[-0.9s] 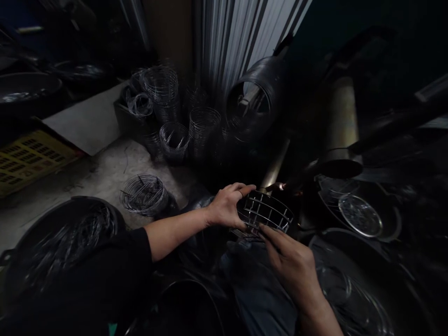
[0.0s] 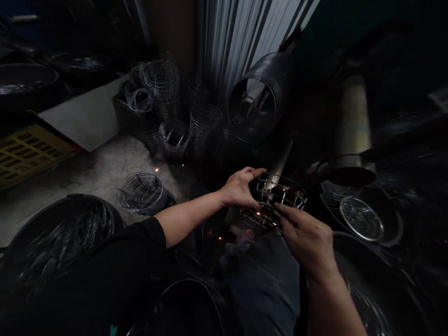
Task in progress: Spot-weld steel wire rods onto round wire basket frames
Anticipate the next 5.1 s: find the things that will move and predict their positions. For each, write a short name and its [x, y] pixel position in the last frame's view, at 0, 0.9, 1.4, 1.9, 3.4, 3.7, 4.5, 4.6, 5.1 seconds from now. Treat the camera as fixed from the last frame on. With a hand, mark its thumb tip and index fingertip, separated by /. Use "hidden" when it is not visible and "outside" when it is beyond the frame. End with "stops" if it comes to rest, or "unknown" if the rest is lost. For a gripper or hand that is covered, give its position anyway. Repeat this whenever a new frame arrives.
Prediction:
round wire basket frame: [278, 200] [272, 188] [255, 217] [258, 229] [271, 203] [271, 201] [274, 190] [272, 189] [253, 212]
left hand: [263, 210]/[268, 170] [255, 205]/[250, 160] [232, 222]/[235, 184] [242, 236]/[248, 195] [254, 217]/[254, 177] [255, 217]/[255, 175] [259, 198]/[253, 161] [254, 203]/[249, 163] [238, 227]/[239, 181]
right hand: [280, 210]/[273, 204] [292, 272]/[307, 260] [283, 282]/[285, 259] [261, 244]/[255, 236] [281, 222]/[272, 214] [281, 218]/[272, 212] [285, 222]/[290, 204] [277, 227]/[283, 207] [254, 252]/[242, 234]

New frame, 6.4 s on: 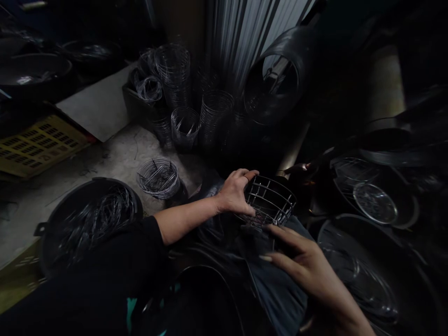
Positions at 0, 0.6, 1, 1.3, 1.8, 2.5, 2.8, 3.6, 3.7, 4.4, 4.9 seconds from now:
round wire basket frame: [270, 203] [272, 203] [277, 209] [280, 209] [290, 188] [296, 176] [292, 173] [280, 178] [276, 183] [279, 202] [276, 205]
short steel wire rod: hidden hidden hidden hidden hidden hidden hidden [283, 213] [286, 217] [262, 238] hidden
left hand: [256, 215]/[261, 173] [258, 216]/[264, 174] [262, 222]/[272, 179] [269, 221]/[275, 179] [278, 202]/[278, 162] [282, 185]/[282, 150] [285, 179]/[283, 146] [259, 188]/[255, 155] [256, 195]/[254, 157] [261, 214]/[268, 172] [262, 219]/[270, 178]
right hand: [265, 247]/[261, 226] [297, 249]/[292, 246] [299, 292]/[293, 290] [279, 225]/[271, 215] [293, 204]/[284, 198] [298, 184]/[290, 180] [316, 181]/[315, 170] [289, 210]/[277, 197] [287, 215]/[278, 201] [262, 254]/[251, 240] [280, 226]/[271, 213]

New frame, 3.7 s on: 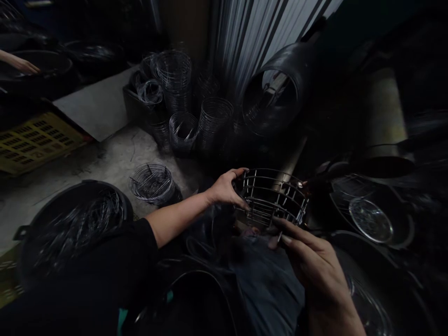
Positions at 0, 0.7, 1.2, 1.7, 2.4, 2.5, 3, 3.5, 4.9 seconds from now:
round wire basket frame: [271, 199] [274, 220] [270, 224] [283, 210] [287, 194] [288, 191] [287, 185] [280, 193] [283, 195]
short steel wire rod: [279, 238] [253, 263] hidden hidden hidden hidden hidden hidden hidden
left hand: [250, 210]/[250, 170] [254, 232]/[263, 187] [255, 238]/[265, 194] [265, 223]/[271, 180] [271, 202]/[277, 166] [272, 198]/[277, 163] [277, 191]/[275, 151] [256, 200]/[253, 170] [268, 206]/[269, 169]
right hand: [281, 236]/[272, 219] [251, 282]/[241, 265] [273, 247]/[265, 231] [286, 227]/[277, 219] [294, 201]/[286, 197] [295, 196]/[287, 193] [291, 235]/[289, 217] [284, 288]/[280, 281] [292, 207]/[285, 203]

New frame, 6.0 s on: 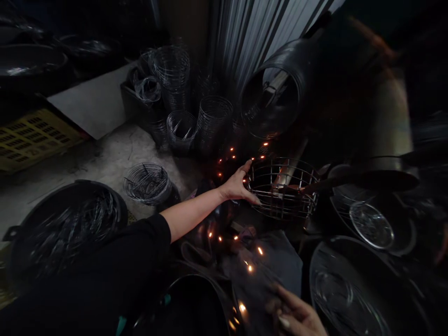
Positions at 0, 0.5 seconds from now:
round wire basket frame: [282, 189] [269, 224]
left hand: [262, 203]/[254, 160] [253, 230]/[263, 181]

